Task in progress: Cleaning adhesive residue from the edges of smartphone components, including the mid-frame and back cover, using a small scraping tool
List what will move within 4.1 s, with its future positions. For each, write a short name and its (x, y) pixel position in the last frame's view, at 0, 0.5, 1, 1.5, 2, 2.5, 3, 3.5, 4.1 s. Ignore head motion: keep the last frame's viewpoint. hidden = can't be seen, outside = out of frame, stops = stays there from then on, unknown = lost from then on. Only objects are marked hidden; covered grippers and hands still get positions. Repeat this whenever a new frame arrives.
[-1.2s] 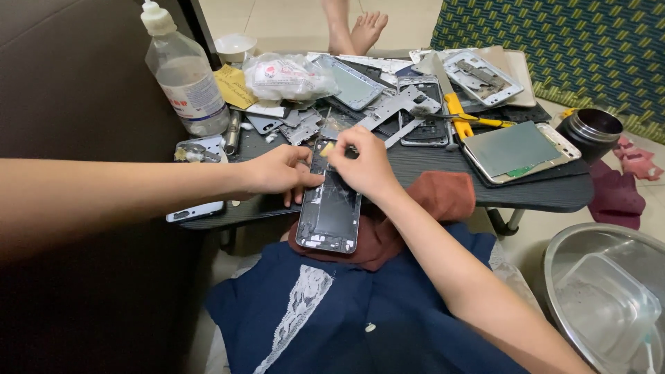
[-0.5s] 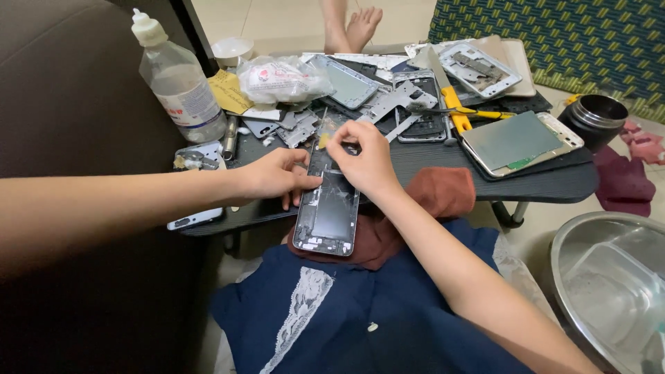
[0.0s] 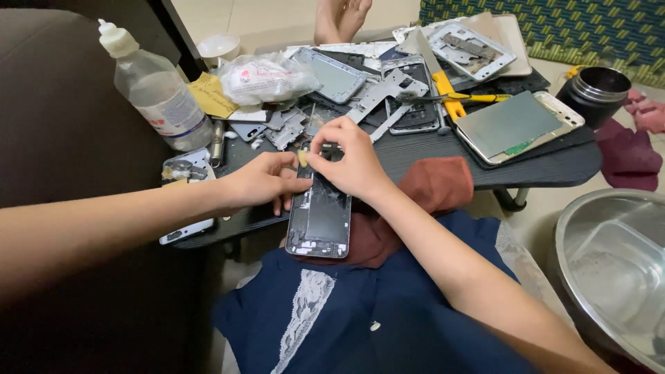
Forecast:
small yellow scraping tool: (302, 157) (298, 157) (304, 154) (309, 150) (301, 150) (300, 149) (308, 142) (306, 145) (311, 148)

